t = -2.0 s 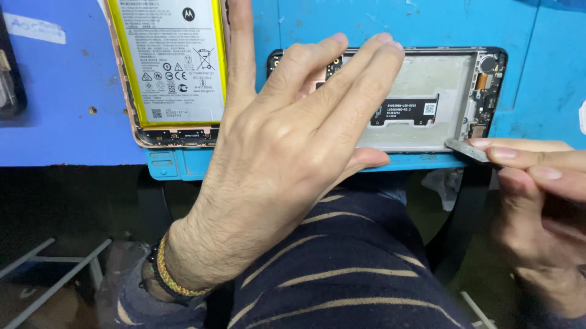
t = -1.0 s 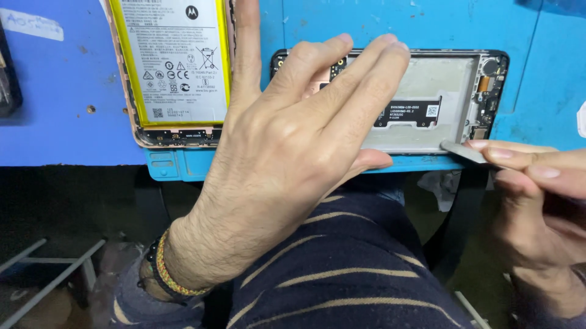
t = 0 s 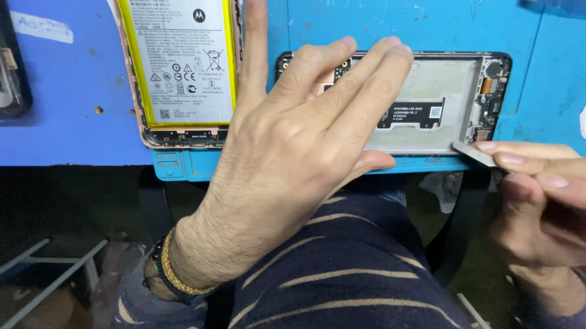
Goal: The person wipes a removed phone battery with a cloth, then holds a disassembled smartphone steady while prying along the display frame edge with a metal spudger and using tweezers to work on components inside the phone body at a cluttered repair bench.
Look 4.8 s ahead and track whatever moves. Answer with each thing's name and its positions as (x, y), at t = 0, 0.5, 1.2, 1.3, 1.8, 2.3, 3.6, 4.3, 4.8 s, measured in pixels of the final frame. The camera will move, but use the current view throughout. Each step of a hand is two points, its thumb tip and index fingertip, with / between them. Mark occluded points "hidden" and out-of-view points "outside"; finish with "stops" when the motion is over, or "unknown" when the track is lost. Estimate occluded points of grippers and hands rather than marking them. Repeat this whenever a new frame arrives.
metal spudger: (515, 175) (516, 177) (517, 181) (520, 180) (519, 176) (517, 179) outside (575, 97) (575, 97)
left hand: (380, 167)/(397, 44) (384, 166)/(398, 44) (376, 169)/(400, 48) (374, 168)/(400, 50) (375, 171)/(399, 51) (377, 169)/(399, 50) (393, 178)/(431, 46) (390, 179)/(423, 51) (380, 179)/(409, 56)
right hand: (515, 180)/(544, 171) (519, 180)/(546, 174) (502, 177)/(526, 181) (506, 173)/(522, 177) (511, 177)/(538, 170) (511, 174)/(528, 173) outside outside unknown

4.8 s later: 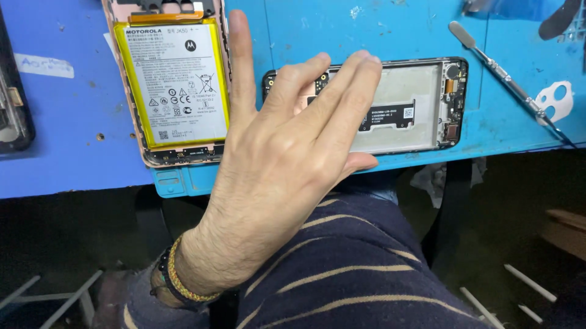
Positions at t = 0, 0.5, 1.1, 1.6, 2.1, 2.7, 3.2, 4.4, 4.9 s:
disassembled smartphone display frame: (368, 111) (368, 111) (368, 111) (368, 111) (368, 111) (368, 111) (368, 111) (402, 126) (421, 146)
black curved tweezers: hidden (532, 120) (494, 104) (492, 110) (473, 142) (468, 143) hidden outside outside
left hand: (361, 166)/(368, 57) (369, 162)/(377, 53) (368, 160)/(373, 48) (369, 160)/(374, 50) (363, 160)/(368, 54) (363, 162)/(367, 56) (364, 160)/(376, 45) (370, 212)/(365, 166) (400, 217)/(439, 177)

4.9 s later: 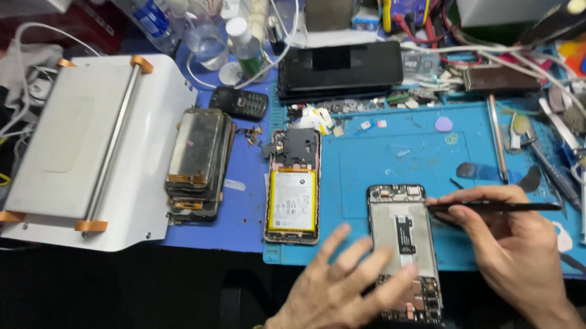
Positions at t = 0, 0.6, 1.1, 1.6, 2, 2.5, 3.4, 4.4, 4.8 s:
disassembled smartphone display frame: (404, 252) (393, 261) (404, 256) stops
black curved tweezers: (493, 207) (454, 238) (454, 234) (442, 222) (449, 223) (453, 233) (453, 221) (455, 233) (442, 225)
left hand: (395, 298)/(404, 265) (373, 321)/(361, 199) (366, 301)/(362, 197) (367, 296)/(363, 197) (368, 282)/(361, 195) (369, 280)/(362, 193) (371, 261)/(362, 194) (370, 291)/(364, 192) (372, 292)/(364, 192)
right hand: (456, 205)/(458, 191) (443, 237)/(455, 239) (454, 238)/(461, 238) (451, 219)/(453, 227) (459, 215)/(459, 228) (463, 238)/(463, 233) (469, 216)/(463, 225) (463, 237)/(469, 235) (457, 223)/(458, 231)

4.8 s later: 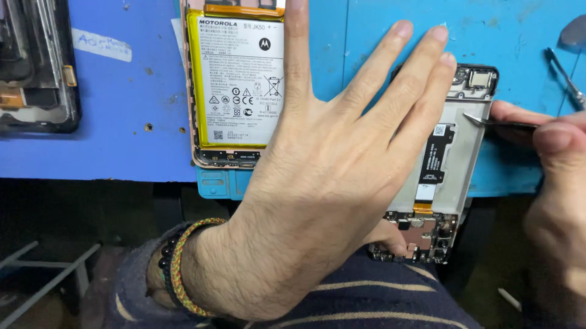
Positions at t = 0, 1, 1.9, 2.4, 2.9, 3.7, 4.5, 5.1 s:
black curved tweezers: (529, 128) (544, 93) stops
left hand: (402, 247)/(441, 55) (405, 268)/(452, 65) unknown
right hand: (563, 127)/(541, 136) (549, 127)/(566, 97) (486, 137)/(489, 132) (480, 121)/(494, 118) (491, 126)/(504, 130) (477, 150)/(493, 127) (503, 136)/(512, 118) (502, 168)/(488, 126)

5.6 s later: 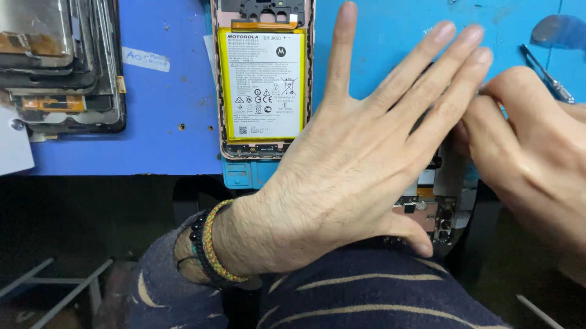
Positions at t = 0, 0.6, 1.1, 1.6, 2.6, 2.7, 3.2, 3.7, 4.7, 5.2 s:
left hand: (413, 237)/(471, 46) (403, 237)/(459, 63) (410, 242)/(475, 66) (426, 253)/(510, 28) (419, 257)/(463, 45) (414, 250)/(463, 43) (410, 238)/(463, 35) (404, 230)/(460, 34) (402, 232)/(454, 39) (408, 236)/(465, 46)
right hand: (468, 124)/(474, 107) (472, 139)/(466, 112) (470, 125)/(470, 104) (482, 139)/(488, 90) (510, 124)/(507, 104) (525, 115)/(521, 94) (464, 124)/(471, 102) (465, 109)/(476, 103) (554, 128)/(562, 100) (468, 139)/(475, 119)

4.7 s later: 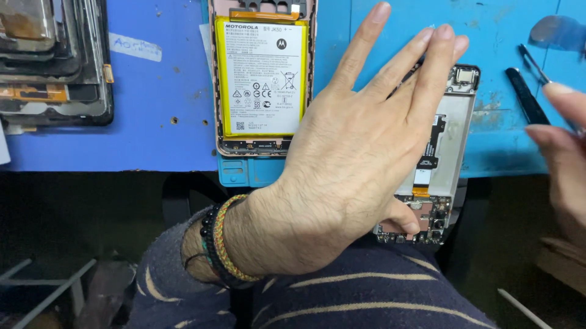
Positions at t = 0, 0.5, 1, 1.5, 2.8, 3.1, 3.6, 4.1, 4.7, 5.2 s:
left hand: (397, 227)/(450, 36) (403, 231)/(460, 43) (405, 232)/(459, 37) (419, 254)/(493, 29) (432, 274)/(483, 56) (412, 252)/(454, 61) (414, 245)/(462, 52) (407, 237)/(461, 53) (409, 242)/(463, 52) (411, 240)/(466, 50)
right hand: (541, 125)/(549, 99) (461, 135)/(468, 116) (512, 145)/(496, 111) (492, 177)/(483, 142) (511, 143)/(507, 114) (523, 150)/(545, 120) (458, 149)/(474, 110) (479, 155)/(464, 126) (482, 139)/(476, 116) (522, 152)/(511, 120)

